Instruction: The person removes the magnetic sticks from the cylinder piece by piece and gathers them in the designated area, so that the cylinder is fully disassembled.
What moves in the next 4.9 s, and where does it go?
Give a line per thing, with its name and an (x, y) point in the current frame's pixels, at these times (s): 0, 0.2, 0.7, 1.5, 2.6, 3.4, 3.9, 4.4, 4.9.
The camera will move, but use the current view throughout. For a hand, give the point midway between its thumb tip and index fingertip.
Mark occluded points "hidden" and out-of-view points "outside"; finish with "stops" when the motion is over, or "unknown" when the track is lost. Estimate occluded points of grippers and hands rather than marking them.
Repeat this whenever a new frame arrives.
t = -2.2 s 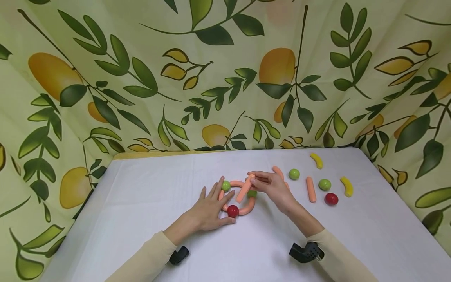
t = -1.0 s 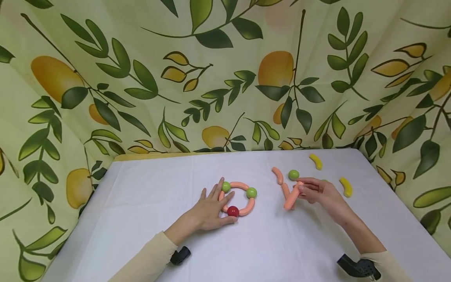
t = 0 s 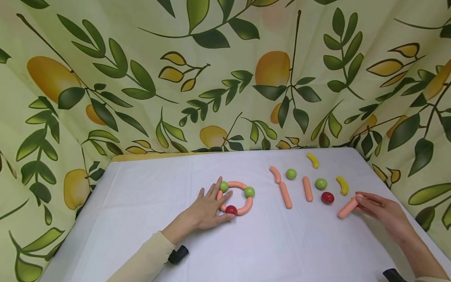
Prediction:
red magnetic ball: (231, 211) (231, 211) (231, 211) (231, 211) (232, 212) (234, 214) (235, 213) (240, 211) (241, 209)
green magnetic ball: (224, 186) (224, 186) (224, 186) (224, 186) (217, 188) (211, 193) (213, 197) (213, 204) hidden
green magnetic ball: (249, 192) (249, 192) (249, 192) (249, 192) (243, 188) (238, 188) (235, 187) (230, 186) (228, 184)
curved pink magnetic stick: (220, 201) (220, 201) (220, 201) (220, 201) (220, 208) (219, 212) (222, 214) (226, 216) (228, 216)
curved pink magnetic stick: (237, 184) (237, 184) (237, 184) (237, 184) (230, 184) (225, 186) (222, 188) (218, 190) (216, 190)
curved pink magnetic stick: (246, 208) (246, 208) (246, 208) (246, 208) (244, 204) (243, 202) (241, 200) (241, 196) (239, 192)
right hand: (357, 198) (361, 200) (358, 199) (359, 197) (306, 189) (250, 195) (242, 193) (238, 190) (242, 192)

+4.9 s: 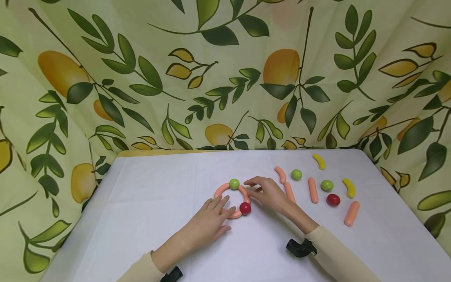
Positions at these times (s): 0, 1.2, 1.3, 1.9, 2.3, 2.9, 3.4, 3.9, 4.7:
red magnetic ball: (245, 208) (245, 209) (246, 209) (247, 209) (256, 210) (286, 206) (310, 211) (314, 214) (314, 215)
left hand: (235, 221) (238, 231) (238, 232) unknown
right hand: (247, 191) (245, 214) (244, 213) (247, 210) (255, 212) (287, 208) (311, 214) (315, 216) (317, 212)

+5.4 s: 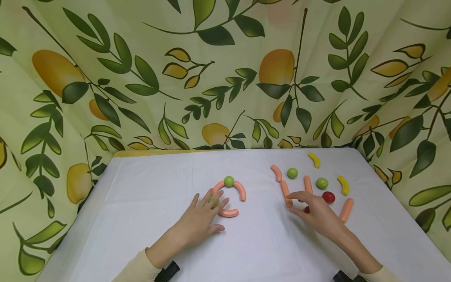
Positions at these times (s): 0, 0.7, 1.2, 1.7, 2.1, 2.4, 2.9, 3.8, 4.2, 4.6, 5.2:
green magnetic ball: (212, 201) (214, 202) (217, 206) (229, 212) stops
green magnetic ball: (229, 181) (228, 182) (222, 183) (216, 191) stops
curved pink magnetic stick: (228, 213) (228, 213) (233, 213) (244, 208) (244, 209) (244, 210) (243, 212) (248, 213) (272, 206) (314, 192) (359, 191)
curved pink magnetic stick: (217, 187) (216, 188) (213, 192) (214, 202) stops
curved pink magnetic stick: (241, 190) (240, 189) (236, 187) (229, 185) stops
left hand: (229, 216) (223, 216) (226, 222) (237, 229) stops
right hand: (292, 206) (251, 202) (242, 192) (240, 187) (245, 196) (247, 211) (245, 215) (251, 216) (276, 211) (317, 197) (363, 196)

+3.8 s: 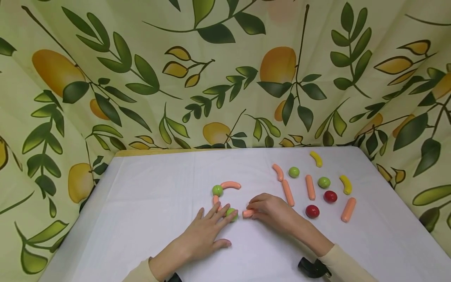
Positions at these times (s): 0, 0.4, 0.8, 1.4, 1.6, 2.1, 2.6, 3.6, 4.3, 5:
curved pink magnetic stick: (249, 213) (273, 206) (316, 192) (361, 191) (365, 193) (367, 196) stops
curved pink magnetic stick: (216, 202) (216, 202) (216, 202) (216, 202) (216, 202) (216, 202) (216, 202) (216, 202) (216, 202) (219, 211)
right hand: (252, 216) (277, 210) (319, 196) (366, 196) (371, 196) (375, 200) (366, 193) (292, 194) (245, 212) (233, 221)

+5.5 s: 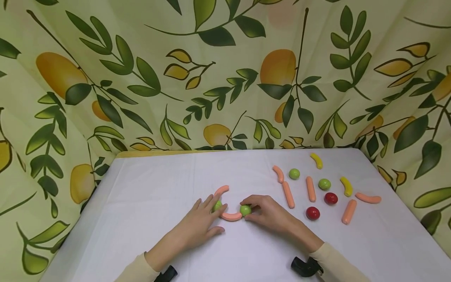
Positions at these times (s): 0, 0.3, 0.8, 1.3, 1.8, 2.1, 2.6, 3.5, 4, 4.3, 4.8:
green magnetic ball: (245, 210) (248, 206) (248, 205) (248, 202) (246, 196) (249, 191) (259, 189) (298, 185) stops
curved pink magnetic stick: (232, 217) (236, 216) (238, 215) (239, 213) stops
left hand: (227, 219) (231, 226) (233, 230) (233, 229) (234, 226) (235, 227) (235, 227) (234, 227) (234, 225) (234, 218) (229, 204)
right hand: (244, 214) (247, 210) (247, 209) (248, 205) (248, 196) (249, 192) (260, 191) (299, 186) (299, 187) (294, 187) (272, 194)

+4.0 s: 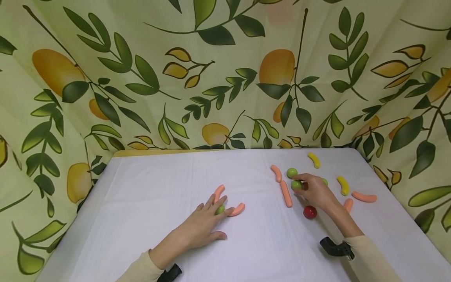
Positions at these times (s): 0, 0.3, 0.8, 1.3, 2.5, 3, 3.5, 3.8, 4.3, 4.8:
curved pink magnetic stick: (237, 210) (237, 210) (237, 210) (236, 211) (239, 215) (259, 206) (300, 194) (324, 197) (361, 206) (369, 215)
left hand: (232, 224) (232, 217) (228, 203) (228, 202) unknown
right hand: (297, 187) (292, 186) (271, 193) (245, 205) (245, 218) (265, 210) (307, 200) (331, 202) (372, 210) (380, 219)

